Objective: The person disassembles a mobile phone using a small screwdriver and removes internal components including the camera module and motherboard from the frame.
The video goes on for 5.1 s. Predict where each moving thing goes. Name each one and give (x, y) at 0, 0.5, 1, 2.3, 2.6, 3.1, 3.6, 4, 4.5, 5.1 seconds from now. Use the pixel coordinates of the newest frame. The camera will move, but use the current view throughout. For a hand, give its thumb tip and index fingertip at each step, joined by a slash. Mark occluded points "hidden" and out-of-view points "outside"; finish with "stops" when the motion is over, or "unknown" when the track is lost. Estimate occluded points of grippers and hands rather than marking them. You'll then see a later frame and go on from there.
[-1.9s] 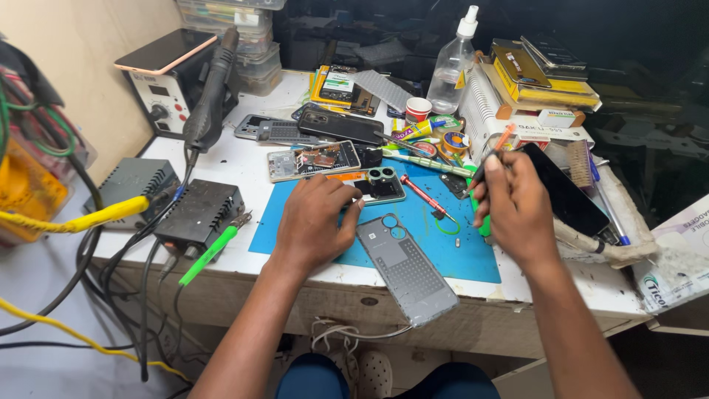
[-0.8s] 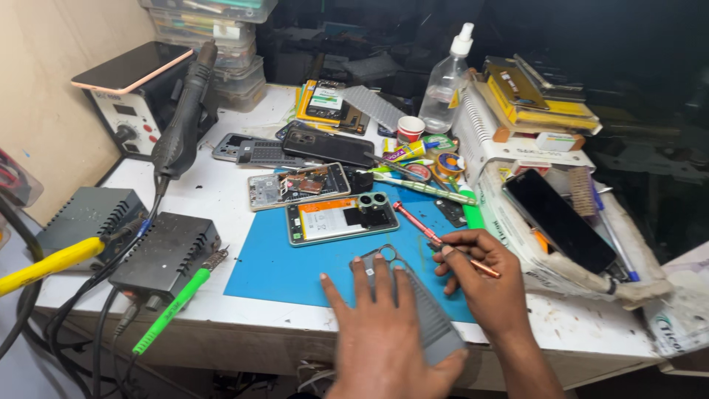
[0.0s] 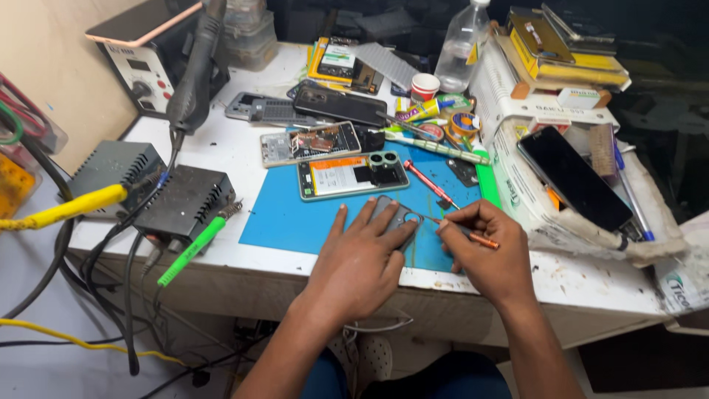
left hand: (402, 255)/(412, 220) (421, 258)/(415, 221) stops

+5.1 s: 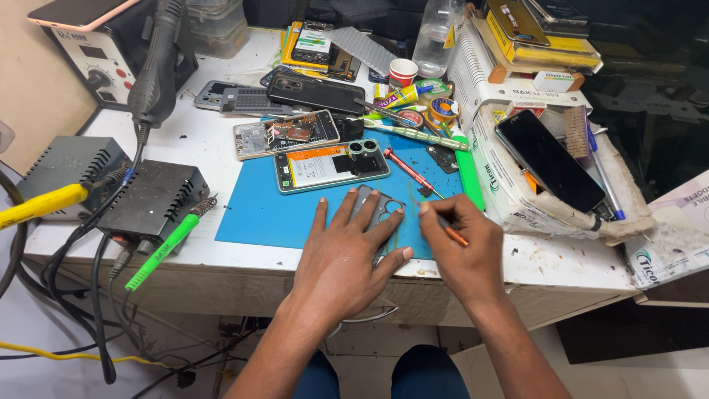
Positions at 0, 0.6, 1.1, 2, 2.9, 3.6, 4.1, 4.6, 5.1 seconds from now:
gray phone back cover: (358, 238) (357, 237) (358, 237) (358, 237) (354, 236) (346, 237) (349, 237) (342, 226) (337, 229)
copper-handled precision knife: (441, 223) (435, 223) (435, 222) (449, 212) (478, 222) (476, 226) (506, 222) (479, 224) (446, 246)
left hand: (410, 252)/(398, 212) (410, 252)/(398, 211) (409, 252)/(398, 211) (411, 254)/(400, 211) (384, 237)/(378, 224) (420, 210)/(424, 204) (456, 220)/(434, 224) (378, 240)/(373, 216) (385, 233)/(378, 225)
right hand: (424, 210)/(426, 214) (418, 211)/(424, 218) (417, 214)/(421, 219) (430, 201)/(433, 202) (459, 205)/(454, 211) (457, 211)/(451, 217) (498, 201)/(490, 202) (458, 210)/(457, 207) (424, 239)/(428, 243)

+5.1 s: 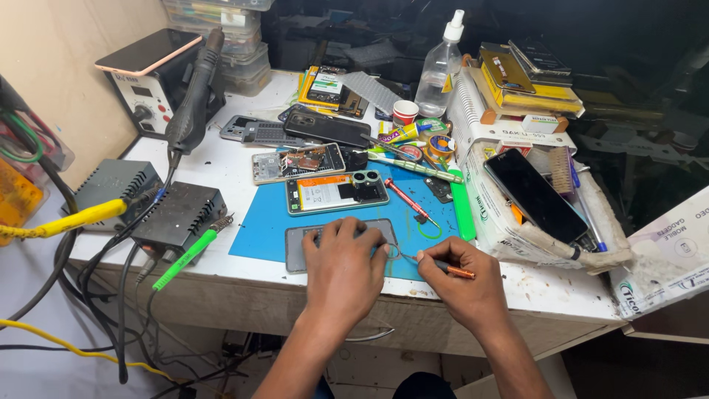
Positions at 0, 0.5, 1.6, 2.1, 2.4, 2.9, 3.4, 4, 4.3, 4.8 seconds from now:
copper-handled precision knife: (441, 266) (439, 265) (447, 261) (492, 255) (501, 255) (503, 256) (477, 255) (438, 254) stops
left hand: (384, 250)/(379, 243) (390, 249)/(381, 241) (392, 246)/(386, 236) (422, 238)/(421, 240) (442, 241)/(430, 242) (425, 236)/(427, 234) (388, 226)/(388, 217) (384, 244)/(378, 233) (389, 253)/(378, 233) (390, 251)/(378, 232)
right hand: (421, 259)/(425, 262) (419, 258)/(424, 263) (426, 249)/(428, 254) (472, 239)/(471, 245) (487, 237)/(483, 245) (490, 237)/(486, 250) (460, 243)/(458, 243) (417, 249)/(421, 250) (411, 250)/(416, 253) (415, 246)/(418, 249)

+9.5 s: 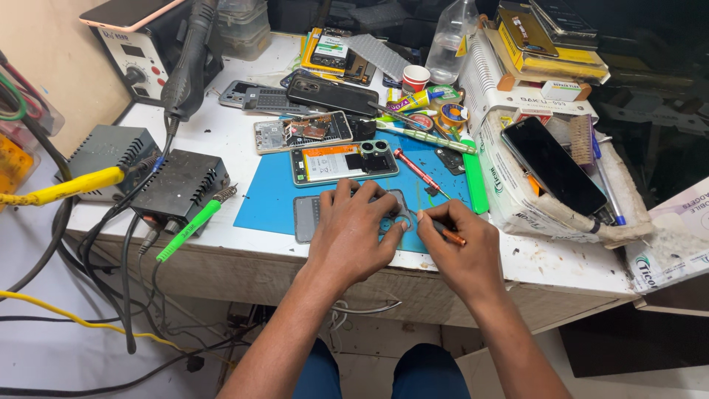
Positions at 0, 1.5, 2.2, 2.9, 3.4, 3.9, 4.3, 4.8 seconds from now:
copper-handled precision knife: (439, 227) (460, 211) (440, 222) (442, 223) (442, 223) (439, 222) (452, 221) (451, 229)
right hand: (422, 219)/(429, 223) (444, 200)/(433, 183) (419, 214)/(424, 210) (422, 214)/(425, 215) (421, 214)/(426, 217) (420, 214)/(424, 212) (434, 210)/(434, 215) (432, 221)/(435, 225)

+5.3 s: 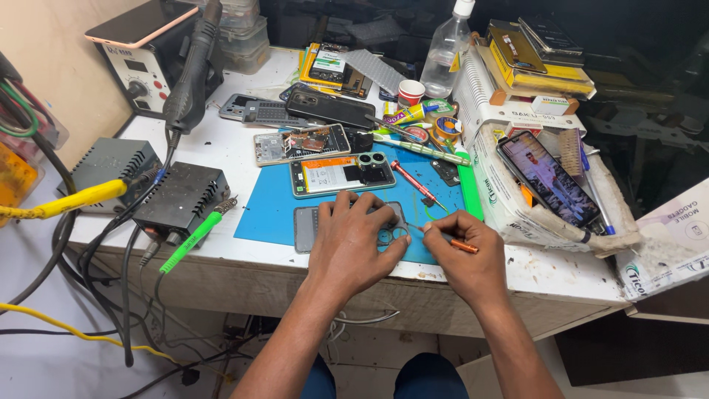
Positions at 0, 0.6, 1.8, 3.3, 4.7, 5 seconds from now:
copper-handled precision knife: (445, 237) (442, 239) (443, 236) (443, 239) (432, 243) (430, 244)
right hand: (428, 226)/(429, 232) (427, 228)/(432, 233) (424, 228)/(428, 231) (421, 232)/(423, 227) (414, 235)/(420, 232) (414, 236)/(421, 232)

